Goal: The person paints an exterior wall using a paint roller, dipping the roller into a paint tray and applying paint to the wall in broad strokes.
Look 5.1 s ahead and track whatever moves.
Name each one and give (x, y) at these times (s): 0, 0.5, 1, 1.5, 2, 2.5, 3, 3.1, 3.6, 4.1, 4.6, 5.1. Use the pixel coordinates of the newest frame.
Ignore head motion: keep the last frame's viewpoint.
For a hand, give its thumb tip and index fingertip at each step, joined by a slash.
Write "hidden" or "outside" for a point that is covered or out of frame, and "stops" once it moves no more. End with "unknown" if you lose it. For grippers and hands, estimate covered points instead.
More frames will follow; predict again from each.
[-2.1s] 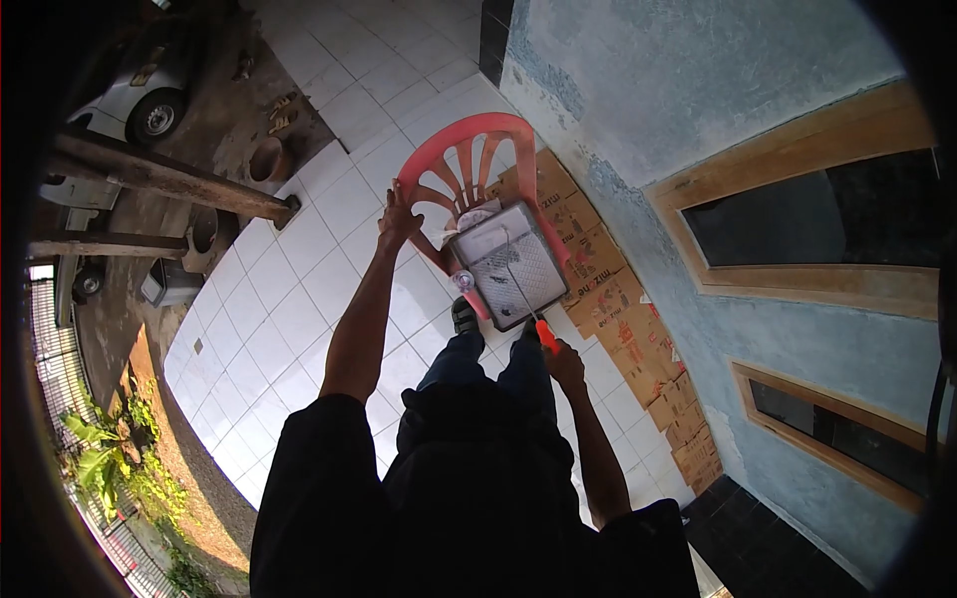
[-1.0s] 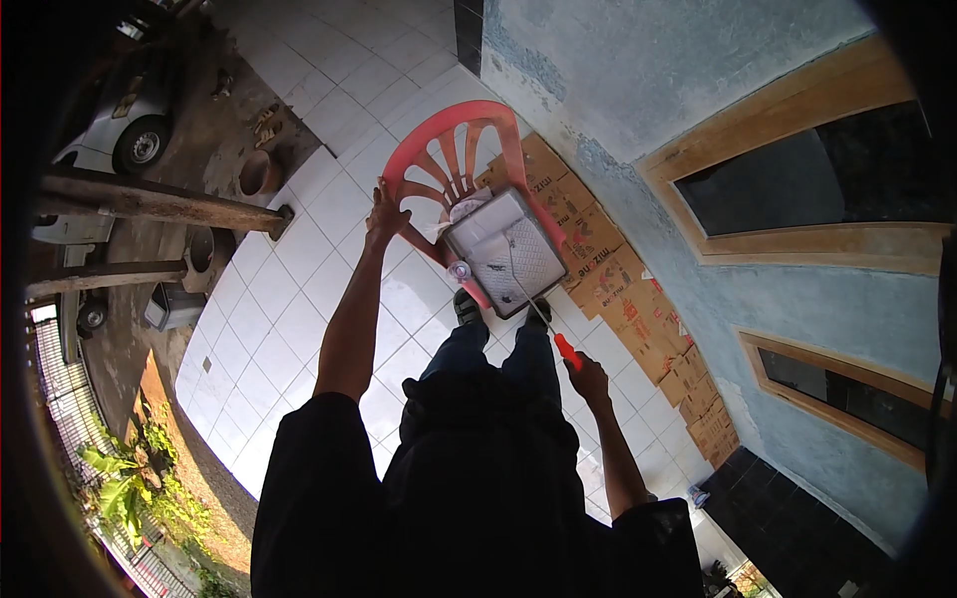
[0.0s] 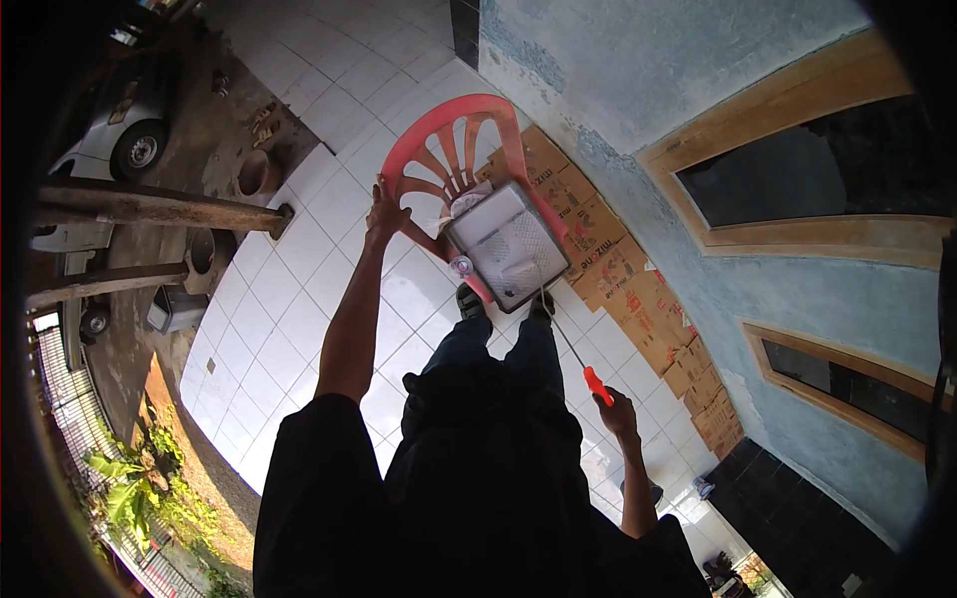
paint roller with orange handle: (561, 332) (547, 314) (529, 286) (521, 285) (534, 302) (549, 321) (544, 321) (541, 318) (540, 316) stops
right hand: (595, 394)/(600, 390) (578, 370)/(586, 365) (558, 332)/(569, 328) (542, 330)/(550, 329) (561, 351)/(570, 348) (581, 374)/(590, 370) (569, 372)/(583, 370) (565, 368)/(579, 367) (564, 364)/(577, 364) (566, 364)/(577, 367) (559, 357)/(571, 362) (557, 347)/(573, 353)

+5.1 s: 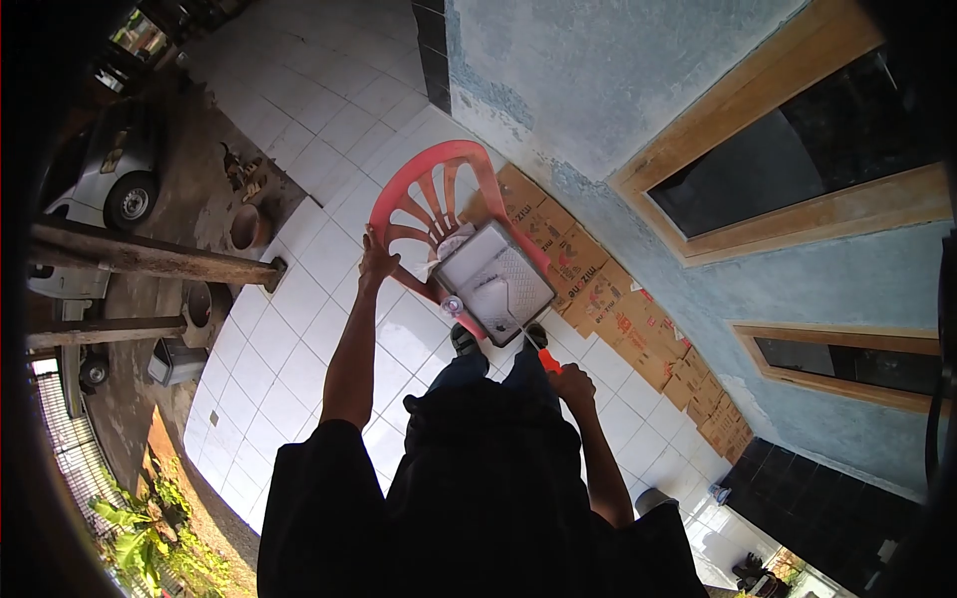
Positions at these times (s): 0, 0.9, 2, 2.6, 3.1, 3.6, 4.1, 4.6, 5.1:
paint roller with orange handle: (528, 336) (526, 333) (525, 331) (527, 331) (522, 319) (526, 315) (526, 320) (540, 324) (546, 327)
right hand: (549, 371)/(565, 375) (549, 370)/(565, 374) (543, 367)/(560, 372) (547, 363)/(563, 367) (541, 348)/(555, 348) (559, 373)/(569, 354) (558, 376)/(565, 358) (569, 370)/(580, 369) (576, 368)/(587, 373)

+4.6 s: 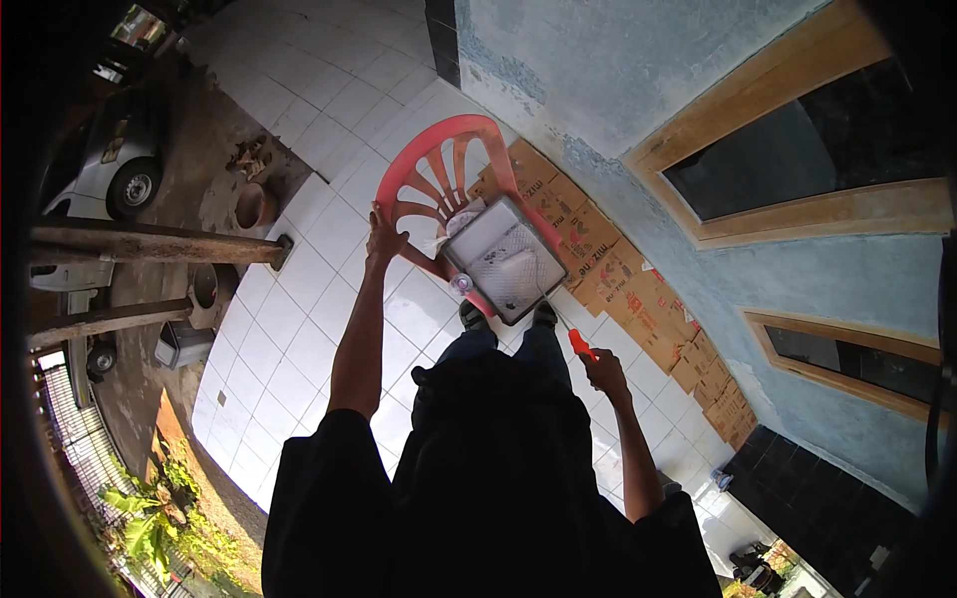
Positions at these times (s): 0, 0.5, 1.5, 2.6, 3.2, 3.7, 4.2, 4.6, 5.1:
right hand: (580, 353)/(591, 352) (587, 350)/(598, 356) (579, 356)/(588, 366) (570, 350)/(579, 353) (569, 346)/(581, 354) (568, 346)/(575, 357) (574, 338)/(586, 345) (579, 324)/(600, 327) (571, 326)/(595, 327)

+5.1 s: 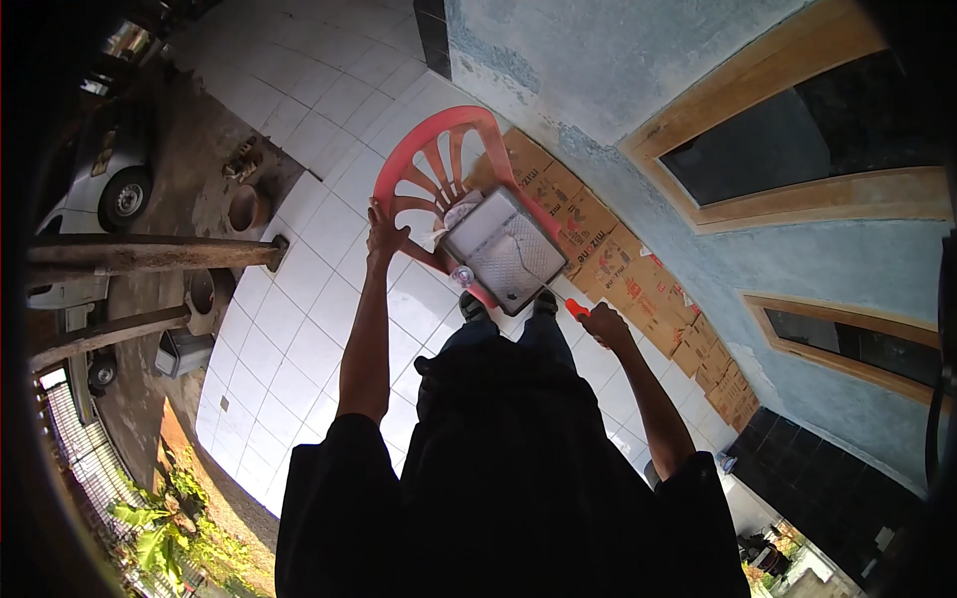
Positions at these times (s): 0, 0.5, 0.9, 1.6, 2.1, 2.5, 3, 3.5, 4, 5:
paint roller with orange handle: (549, 289) (564, 289) (566, 275) (562, 269) (571, 308) (566, 317) (579, 337) (663, 345) (721, 355) (771, 240)
left hand: (407, 229)/(368, 196) (406, 229)/(368, 196) (405, 230)/(367, 197) (406, 229)/(367, 197) (404, 230)/(368, 196) (399, 228)/(370, 199) (459, 272)/(451, 264) (594, 319)/(593, 306) (657, 364)/(657, 353) (750, 364)/(749, 338)
right hand: (576, 315)/(599, 315) (598, 319)/(615, 322) (600, 295)/(613, 306) (593, 289)/(608, 299) (602, 362)/(614, 368) (597, 382)/(606, 387) (608, 404)/(608, 409) (650, 431)/(641, 443) (686, 426)/(672, 435) (723, 377)/(710, 379)

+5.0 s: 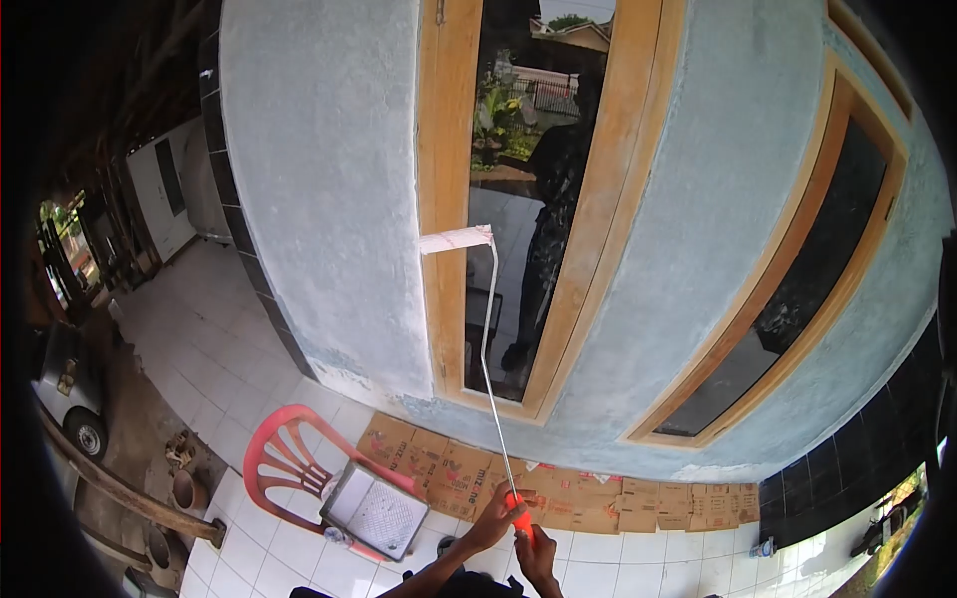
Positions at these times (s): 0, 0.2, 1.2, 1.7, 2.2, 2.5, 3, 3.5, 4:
paint roller with orange handle: (490, 396) (550, 333) (816, 194) (849, 184) (862, 152) (860, 118) (853, 103) (850, 94) (848, 93)
left hand: (525, 505)/(524, 484) (546, 488)/(549, 457) (601, 418)/(607, 394) (669, 413)/(667, 393) (689, 415)/(686, 395) (681, 414)/(679, 396) unknown
right hand: (521, 530)/(520, 538) (539, 495)/(533, 502) (787, 294)/(766, 305) (840, 260)/(825, 267) (856, 214)/(841, 221) (855, 174)/(842, 181) (848, 153)/(837, 161) (845, 142)/(834, 151) (843, 142)/(832, 150)

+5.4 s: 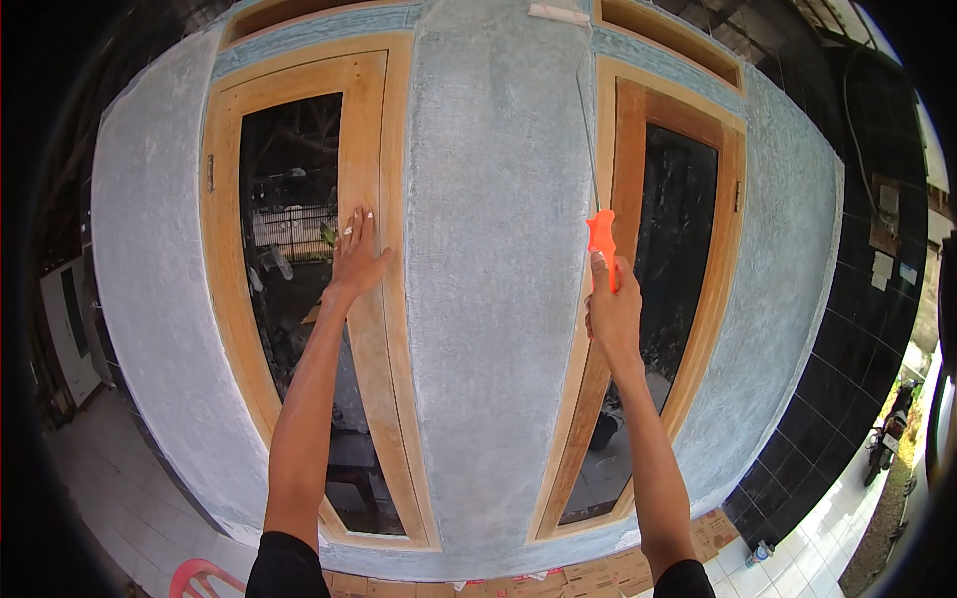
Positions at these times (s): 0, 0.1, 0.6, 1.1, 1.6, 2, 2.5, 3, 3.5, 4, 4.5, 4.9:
paint roller with orange handle: (592, 167) (594, 150) (598, 129) (577, 322) (597, 228) (609, 100) (609, 217) (564, 397) (591, 293) (611, 112) (619, 148) (618, 114)
right hand: (600, 256)/(597, 269) (603, 233)/(600, 248) (610, 195)/(610, 218) (576, 447)/(577, 448) (607, 346)/(605, 359) (621, 152)/(623, 178) (621, 309)/(619, 330) (566, 529)/(570, 532) (595, 423)/(595, 430) (629, 174)/(630, 205) (639, 219)/(636, 250) (641, 177)/(639, 210)

